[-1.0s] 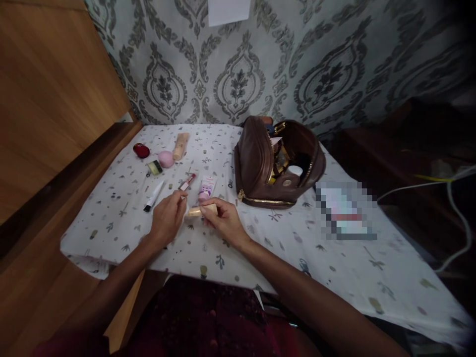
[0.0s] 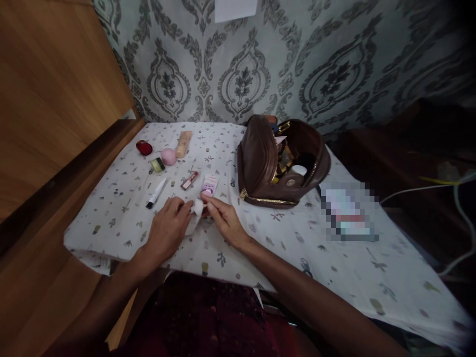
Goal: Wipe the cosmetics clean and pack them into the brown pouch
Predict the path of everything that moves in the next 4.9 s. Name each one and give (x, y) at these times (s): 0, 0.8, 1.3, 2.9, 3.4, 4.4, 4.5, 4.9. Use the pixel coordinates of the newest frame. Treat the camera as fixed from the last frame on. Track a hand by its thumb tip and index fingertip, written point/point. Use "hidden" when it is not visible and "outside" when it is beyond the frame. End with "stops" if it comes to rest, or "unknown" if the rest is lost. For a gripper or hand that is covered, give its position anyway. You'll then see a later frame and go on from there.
gold cosmetic tube: (204, 206) (195, 209) (200, 211) (258, 202) (446, 141) (322, 155) (314, 156) (297, 162)
white wipe: (194, 215) (171, 212) (191, 213) (236, 214) (279, 201) (270, 203) (272, 203) (274, 201)
left hand: (192, 212)/(194, 202) (168, 212)/(170, 212) (186, 215)/(192, 209) (252, 190)/(244, 181) (269, 203)/(287, 173) (262, 204)/(281, 192) (263, 203)/(282, 191) (261, 206)/(287, 183)
right hand: (207, 204)/(195, 196) (200, 212)/(198, 202) (199, 213)/(196, 205) (257, 218)/(255, 213) (431, 145)/(404, 143) unknown

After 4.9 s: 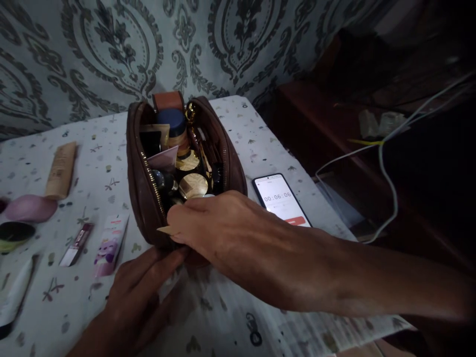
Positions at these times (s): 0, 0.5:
right hand: (190, 240)/(197, 263) (176, 198)/(196, 242)

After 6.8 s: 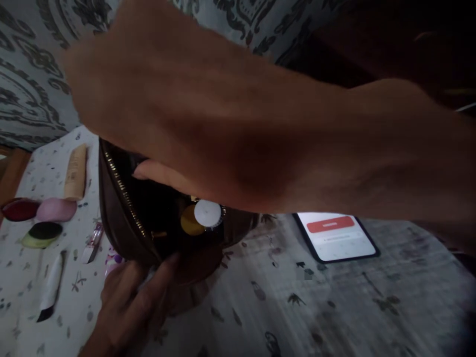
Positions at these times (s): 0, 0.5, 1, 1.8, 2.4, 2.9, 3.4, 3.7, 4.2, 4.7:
white wipe: hidden hidden (166, 332) (172, 304) (161, 298) (156, 311) hidden outside (62, 306) (60, 321)
white tube with black cap: (51, 286) (51, 286) (51, 286) (51, 286) (51, 286) (51, 286) (51, 286) (51, 286) (45, 289) (36, 293)
brown leather pouch: hidden (173, 162) (191, 164) (189, 165) (197, 177) (212, 162) (205, 161) stops

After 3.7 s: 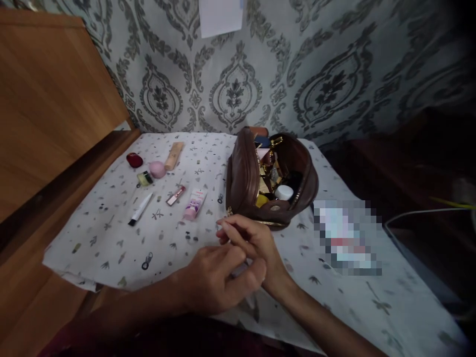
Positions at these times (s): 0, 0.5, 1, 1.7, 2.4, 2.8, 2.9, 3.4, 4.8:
white wipe: (249, 264) (154, 220) (154, 226) (170, 229) (163, 227) (173, 247) (171, 243) (168, 243) (161, 204)
white tube with black cap: (141, 208) (144, 206) (147, 204) (167, 203) (156, 204) (160, 208) (157, 206) (163, 209) (166, 209)
left hand: (251, 274)/(265, 269) (145, 207)/(150, 198) (146, 211)/(148, 198) (166, 220)/(167, 194) (149, 199)/(160, 210) (170, 222)/(170, 206) (166, 213)/(167, 206) (169, 212)/(165, 195) (141, 184)/(155, 187)
right hand: (220, 223)/(216, 230) (170, 217)/(173, 224) (156, 234)/(158, 223) (169, 220)/(167, 222) (159, 240)/(162, 232) (155, 245)/(164, 243) (152, 250)/(163, 247) (159, 242)/(175, 235) (177, 219)/(182, 223)

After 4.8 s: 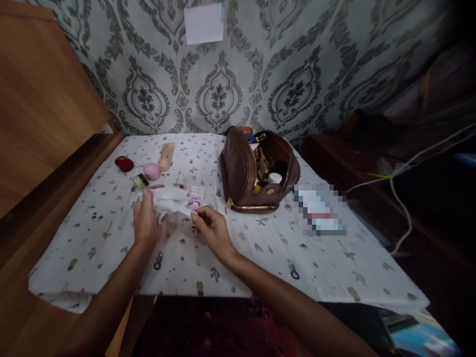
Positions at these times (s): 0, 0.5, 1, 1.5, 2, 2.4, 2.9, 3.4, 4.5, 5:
white wipe: (170, 202) (199, 196) (208, 205) (257, 212) (257, 215) (260, 213) (258, 216) (255, 222) (262, 205) (259, 211)
white tube with black cap: (176, 206) (193, 197) (204, 204) (341, 177) (300, 161) (284, 170) (266, 180) (266, 178) stops
left hand: (149, 184)/(160, 187) (196, 203)/(193, 195) (199, 202)/(195, 198) (262, 209)/(257, 194) (249, 218)/(264, 198) (249, 217)/(266, 196) (247, 221)/(263, 197) (241, 228)/(260, 201) (254, 210)/(264, 184) unknown
right hand: (191, 213)/(193, 218) (195, 209)/(193, 217) (215, 211)/(216, 209) (366, 168)/(348, 169) (307, 158)/(299, 159) unknown

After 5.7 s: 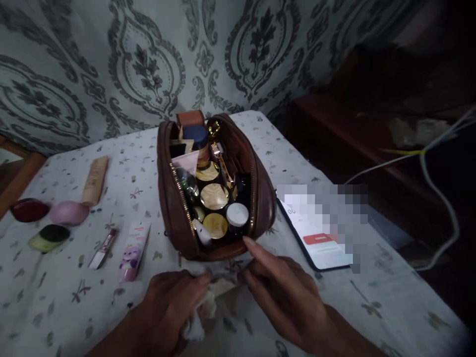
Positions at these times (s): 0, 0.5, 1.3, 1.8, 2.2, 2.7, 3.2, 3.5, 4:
white wipe: (205, 307) outside (52, 305) (79, 268) (93, 339) (84, 329) (75, 320) (74, 348) (113, 345)
pink lip gloss: (103, 248) (103, 248) (100, 248) (113, 234) (137, 264) (130, 277) (123, 291) (127, 278) (146, 255)
left hand: (192, 309)/(206, 274) outside/(151, 342) (58, 294)/(77, 281) (85, 265)/(91, 257) (105, 326)/(108, 305) (111, 338)/(128, 310) (61, 296)/(91, 298) (36, 300)/(90, 268) (113, 314)/(118, 261)
right hand: (256, 274)/(247, 234) (204, 318)/(185, 297) (92, 353)/(85, 336) (116, 318)/(108, 303) (79, 344)/(97, 314) outside/(108, 335) outside/(88, 342) outside/(104, 311) (84, 342)/(119, 292)

